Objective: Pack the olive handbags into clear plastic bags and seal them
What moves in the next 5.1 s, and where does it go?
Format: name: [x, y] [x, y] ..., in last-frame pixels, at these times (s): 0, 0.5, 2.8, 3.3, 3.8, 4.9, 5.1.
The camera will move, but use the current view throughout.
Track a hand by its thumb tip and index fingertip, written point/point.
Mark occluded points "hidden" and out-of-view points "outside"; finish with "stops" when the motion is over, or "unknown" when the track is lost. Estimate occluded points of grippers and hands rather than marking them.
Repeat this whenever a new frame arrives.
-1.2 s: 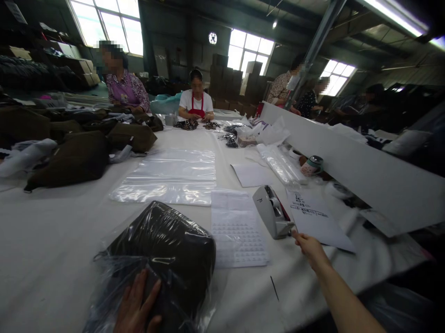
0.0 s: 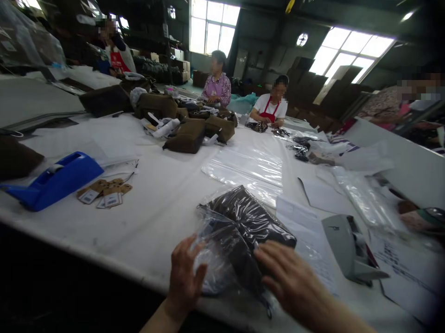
olive handbag wrapped in clear plastic: [245, 236] [261, 202] hidden hidden hidden hidden hidden
olive handbag with white-wrapped handles and tag: [187, 136] [187, 136] hidden [192, 192] [239, 225] [248, 250] [251, 250]
left hand: [206, 262]/[204, 243] [213, 196]/[235, 191] unknown
right hand: [267, 267]/[255, 250] [283, 230]/[285, 216] unknown

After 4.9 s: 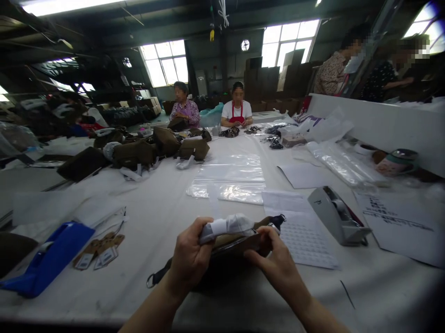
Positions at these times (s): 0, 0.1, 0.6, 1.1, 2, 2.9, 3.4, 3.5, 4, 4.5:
olive handbag with white-wrapped handles and tag: [226, 259] [227, 259] [231, 259] [238, 276] [229, 298] [236, 273] [228, 222] [235, 221] [223, 232] [220, 216]
left hand: [210, 235]/[212, 229] [207, 239]/[209, 232] [209, 247]/[212, 241] [196, 277]/[201, 270] [149, 300]/[168, 269] [207, 258]/[196, 241] unknown
right hand: [253, 250]/[259, 238] [262, 242]/[262, 246] [251, 255]/[264, 229] [292, 258]/[291, 261] [251, 257]/[244, 223] [258, 255]/[271, 231] [236, 234]/[238, 220] [232, 233]/[231, 224] [224, 245]/[227, 219] [244, 194]/[244, 188]

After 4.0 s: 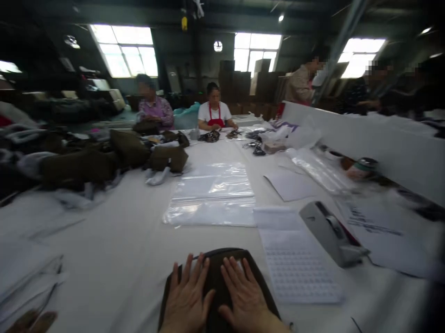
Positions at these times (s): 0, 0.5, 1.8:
olive handbag with white-wrapped handles and tag: [217, 289] [210, 259] [210, 259]
clear plastic bag: [212, 194] [212, 195] [213, 204]
left hand: [205, 290]/[208, 264] [188, 215]/[188, 216] [185, 231]/[176, 238]
right hand: [219, 309]/[220, 268] [237, 221]/[234, 212] [232, 225]/[234, 223]

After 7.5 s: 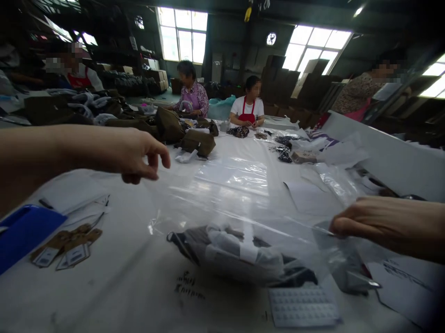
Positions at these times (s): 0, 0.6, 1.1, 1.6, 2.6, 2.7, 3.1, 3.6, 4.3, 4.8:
olive handbag with white-wrapped handles and tag: [240, 259] [242, 263] [239, 247] [236, 230] [230, 232] [230, 238] [234, 245] [236, 235] [230, 231] [230, 231]
clear plastic bag: [240, 231] [244, 228] [244, 225] [236, 210] [228, 242] [227, 251] [225, 277] [226, 257] [221, 250] [221, 250]
white sheet of small stickers: [300, 296] [300, 296] [300, 296] [300, 296] [300, 296] [300, 296] [300, 296] [300, 296] [300, 296] [324, 251]
left hand: [155, 180]/[162, 170] [151, 151]/[152, 138] [186, 167]/[190, 171] [174, 162]/[179, 166] [174, 265]/[176, 271] [172, 280]/[172, 288] outside [246, 277]/[256, 257] [308, 283]/[308, 271] [308, 288]/[312, 280]

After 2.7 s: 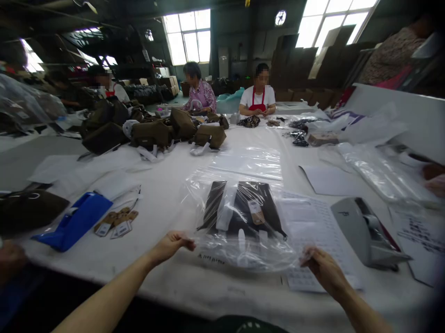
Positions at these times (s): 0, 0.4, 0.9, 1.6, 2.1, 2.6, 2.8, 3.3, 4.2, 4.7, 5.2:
clear plastic bag: [240, 222] [238, 241] [240, 229] [234, 223] stops
white sheet of small stickers: [316, 239] [316, 239] [316, 239] [316, 239] [313, 235] [315, 226] [313, 224] [310, 223] [303, 220] [308, 231] [308, 231]
small sticker label: hidden hidden hidden hidden hidden hidden hidden hidden [345, 251] [332, 239] [299, 235]
left hand: [194, 237]/[195, 245] [195, 273]/[217, 279] [258, 243]/[267, 227] [322, 253]/[323, 243] [322, 257]/[327, 251] [355, 252]/[342, 256] [359, 254]/[342, 259] [343, 255]/[342, 260] [341, 253]/[341, 260] [327, 238]/[328, 240] [297, 248]/[301, 237]
right hand: [307, 247]/[304, 252] [323, 297]/[311, 304] [327, 309]/[319, 307] [341, 249]/[341, 244] [347, 248]/[344, 242] [351, 246]/[346, 238] [354, 252]/[347, 237] [355, 255]/[346, 239] [353, 256]/[346, 239] [344, 246]/[338, 243] [302, 238]/[301, 240]

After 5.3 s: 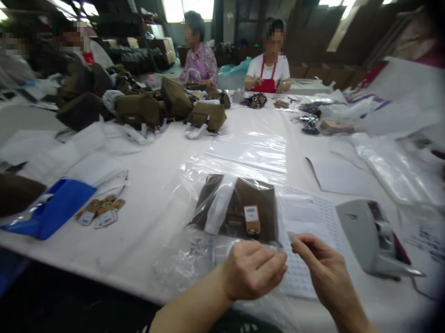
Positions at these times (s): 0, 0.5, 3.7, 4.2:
olive handbag with white-wrapped handles and tag: [236, 209] [236, 209] [220, 230] [220, 190]
clear plastic bag: [226, 233] [226, 233] [223, 211] [226, 200]
small sticker label: [291, 238] [205, 182] hidden hidden
left hand: [277, 265]/[283, 254] [196, 201]/[200, 194] [133, 121]/[147, 132] [149, 205]/[158, 211]
right hand: [290, 240]/[289, 242] [210, 183]/[213, 186] unknown

